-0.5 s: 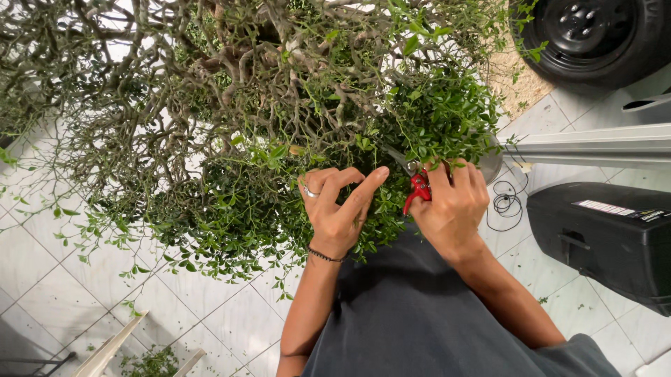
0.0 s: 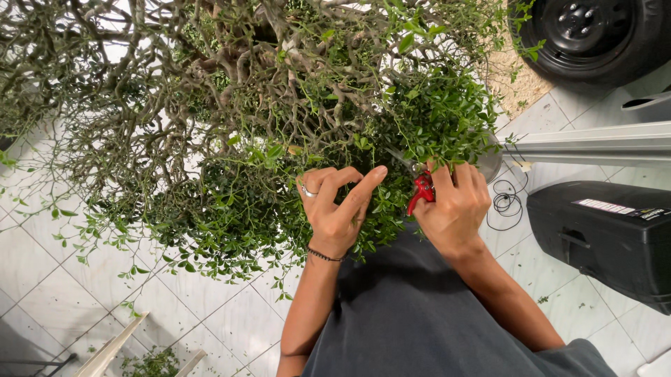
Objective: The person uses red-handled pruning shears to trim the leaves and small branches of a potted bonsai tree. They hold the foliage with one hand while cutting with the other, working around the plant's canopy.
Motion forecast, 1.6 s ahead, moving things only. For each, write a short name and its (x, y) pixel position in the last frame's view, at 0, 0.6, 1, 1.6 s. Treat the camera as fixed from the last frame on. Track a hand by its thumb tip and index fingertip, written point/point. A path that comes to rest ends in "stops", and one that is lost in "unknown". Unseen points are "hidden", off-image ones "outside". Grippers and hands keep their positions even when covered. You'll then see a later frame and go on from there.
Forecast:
right hand: (438, 195)/(431, 165) (437, 195)/(429, 162) (423, 190)/(421, 167) (411, 183)/(410, 165)

